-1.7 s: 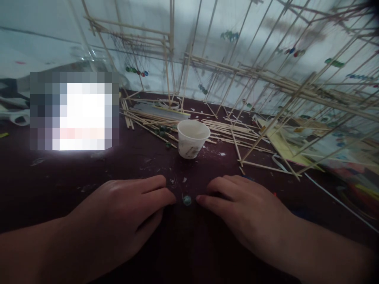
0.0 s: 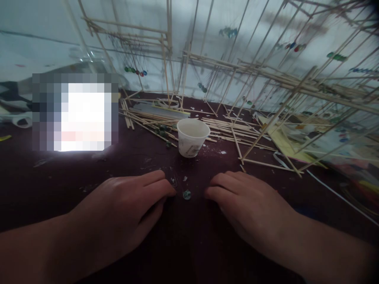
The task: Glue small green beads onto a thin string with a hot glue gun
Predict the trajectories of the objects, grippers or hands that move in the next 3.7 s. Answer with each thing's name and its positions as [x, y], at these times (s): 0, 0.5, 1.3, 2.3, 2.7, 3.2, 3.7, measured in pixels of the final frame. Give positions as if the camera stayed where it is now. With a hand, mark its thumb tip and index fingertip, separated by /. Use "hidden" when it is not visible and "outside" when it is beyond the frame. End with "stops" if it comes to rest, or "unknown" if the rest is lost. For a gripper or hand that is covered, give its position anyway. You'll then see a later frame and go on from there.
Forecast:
left hand: [163, 195]/[179, 200] [165, 192]/[179, 180] [171, 173]/[180, 168] [171, 178]/[176, 188] [168, 178]/[173, 187] [178, 175]/[168, 189] [178, 163]/[183, 170]
right hand: [221, 191]/[205, 200] [220, 191]/[206, 200] [212, 197]/[202, 200] [214, 194]/[204, 203] [215, 193]/[206, 204] [213, 195]/[204, 202] [213, 198]/[204, 201]

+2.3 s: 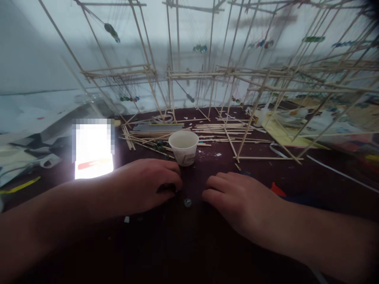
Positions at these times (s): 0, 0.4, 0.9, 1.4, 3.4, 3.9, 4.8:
left hand: [172, 188]/[178, 197] [170, 188]/[176, 196] [177, 185]/[171, 199] [174, 175]/[180, 180] [151, 182]/[147, 189] [153, 184]/[160, 195] [156, 187]/[154, 199]

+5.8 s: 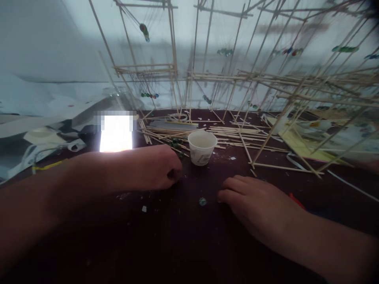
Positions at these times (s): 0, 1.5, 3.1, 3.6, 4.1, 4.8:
left hand: [169, 175]/[167, 184] [173, 211]/[174, 222] unknown

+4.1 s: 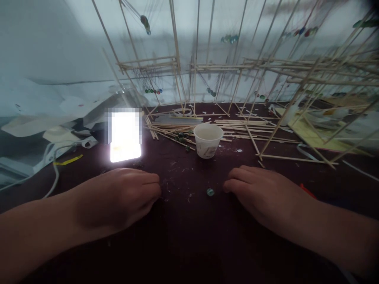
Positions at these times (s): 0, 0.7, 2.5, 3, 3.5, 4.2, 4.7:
right hand: [238, 188]/[227, 196] [237, 187]/[226, 197] [237, 189]/[229, 198] [239, 191]/[229, 199] [233, 189]/[225, 197] [229, 191]/[224, 197] [229, 193]/[224, 197]

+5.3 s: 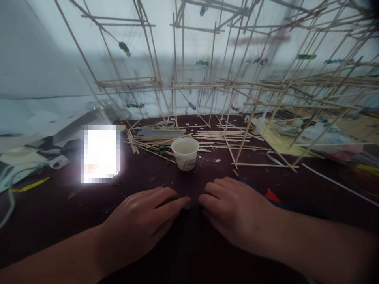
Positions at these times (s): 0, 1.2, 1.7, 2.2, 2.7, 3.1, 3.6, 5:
left hand: [178, 210]/[192, 201] [179, 205]/[185, 208] [178, 205]/[181, 211] [175, 205]/[180, 209] [176, 205]/[180, 210] [176, 203]/[184, 204] [172, 203]/[186, 204] [173, 203]/[192, 196]
right hand: [206, 206]/[204, 212] [205, 205]/[203, 208] [198, 205]/[194, 205] [202, 203]/[194, 205] [204, 203]/[195, 204] [207, 199]/[194, 201] [211, 200]/[195, 203] [208, 202]/[198, 208]

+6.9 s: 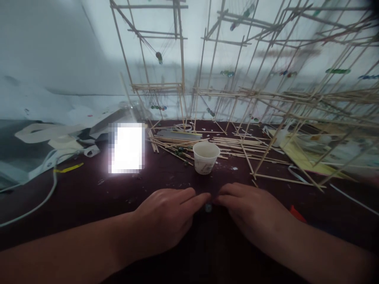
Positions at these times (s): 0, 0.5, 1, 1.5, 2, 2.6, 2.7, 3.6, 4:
left hand: [196, 207]/[212, 200] [195, 206]/[215, 197] [197, 210]/[214, 206] [192, 205]/[213, 195] [194, 205]/[215, 197] [195, 207]/[213, 201] [194, 206]/[212, 200] [201, 210]/[205, 196] [199, 207]/[205, 202]
right hand: [233, 204]/[216, 211] [232, 204]/[215, 210] [232, 203]/[214, 210] [230, 203]/[216, 211] [231, 206]/[214, 210] [228, 205]/[214, 210] [229, 204]/[214, 210] [227, 202]/[212, 208] [230, 199]/[210, 201]

